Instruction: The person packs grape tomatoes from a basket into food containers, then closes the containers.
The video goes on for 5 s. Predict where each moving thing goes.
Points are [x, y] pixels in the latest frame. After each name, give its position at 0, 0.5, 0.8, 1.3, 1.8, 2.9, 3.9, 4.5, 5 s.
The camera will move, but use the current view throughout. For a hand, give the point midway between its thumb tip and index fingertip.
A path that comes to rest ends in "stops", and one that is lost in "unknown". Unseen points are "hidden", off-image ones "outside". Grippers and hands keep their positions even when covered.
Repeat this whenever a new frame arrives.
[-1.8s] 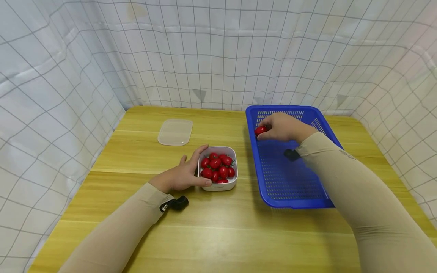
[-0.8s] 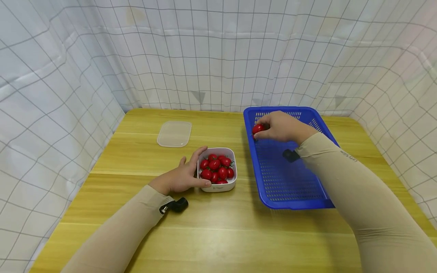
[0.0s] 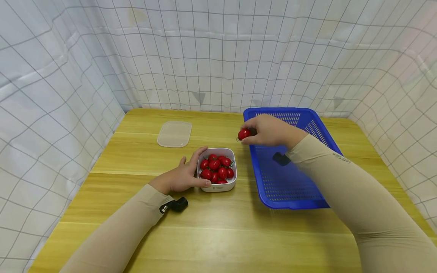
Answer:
red grape tomato: [244, 134] [240, 138] [238, 140] [237, 141] [237, 140] [229, 141] [213, 148] [204, 161] [204, 161]
right hand: [235, 140] [231, 143] [229, 146] [228, 146] [228, 146] [221, 149] [206, 155] [214, 133] [256, 132]

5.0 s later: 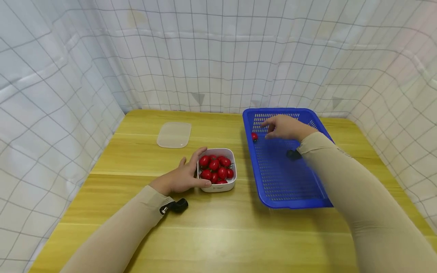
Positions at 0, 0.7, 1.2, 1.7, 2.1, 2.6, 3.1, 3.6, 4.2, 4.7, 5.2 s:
red grape tomato: [255, 136] [255, 138] [255, 137] [254, 119] [223, 137] [215, 153] [210, 168] stops
left hand: [202, 164] [202, 164] [202, 164] [202, 164] [201, 164] [201, 164] [201, 164] [191, 156] [155, 131] [157, 134] [159, 137]
right hand: [255, 132] [246, 140] [246, 139] [244, 126] [217, 142] [208, 156] [208, 152] [198, 146] [184, 127] [179, 128] [179, 136]

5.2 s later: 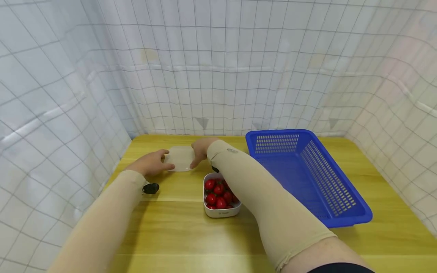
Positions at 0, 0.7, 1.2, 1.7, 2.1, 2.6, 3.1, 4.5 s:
translucent square plastic lid: [180, 158] [179, 159] [181, 158] [181, 160] [182, 161] [182, 161] [182, 154] [202, 148]
left hand: [166, 159] [169, 161] [170, 160] [171, 157] [170, 156] [170, 156] [169, 145] [187, 150]
right hand: [185, 157] [186, 164] [187, 165] [189, 166] [188, 165] [185, 159] [186, 148] [208, 146]

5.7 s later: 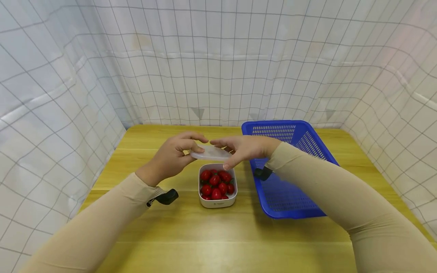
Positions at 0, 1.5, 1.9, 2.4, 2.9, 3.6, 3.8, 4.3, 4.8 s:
translucent square plastic lid: [210, 153] [215, 174] [215, 180] [216, 181] [218, 181] [219, 182] stops
left hand: [195, 156] [207, 176] [207, 181] [206, 184] [207, 180] [207, 179] [208, 179] [208, 183] [206, 185]
right hand: [209, 154] [214, 171] [216, 179] [225, 182] [228, 183] [227, 186] [228, 186] [222, 180] [222, 183]

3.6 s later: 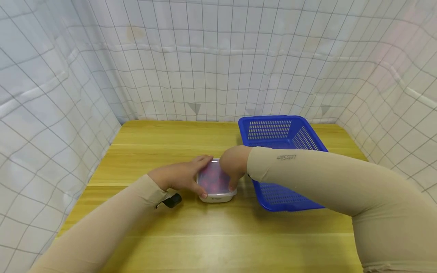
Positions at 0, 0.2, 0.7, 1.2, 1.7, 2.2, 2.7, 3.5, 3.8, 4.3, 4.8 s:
left hand: [204, 174] [205, 175] [205, 179] [204, 181] [200, 185] [197, 185] stops
right hand: [224, 181] [225, 181] [220, 176] [219, 179] [216, 185] stops

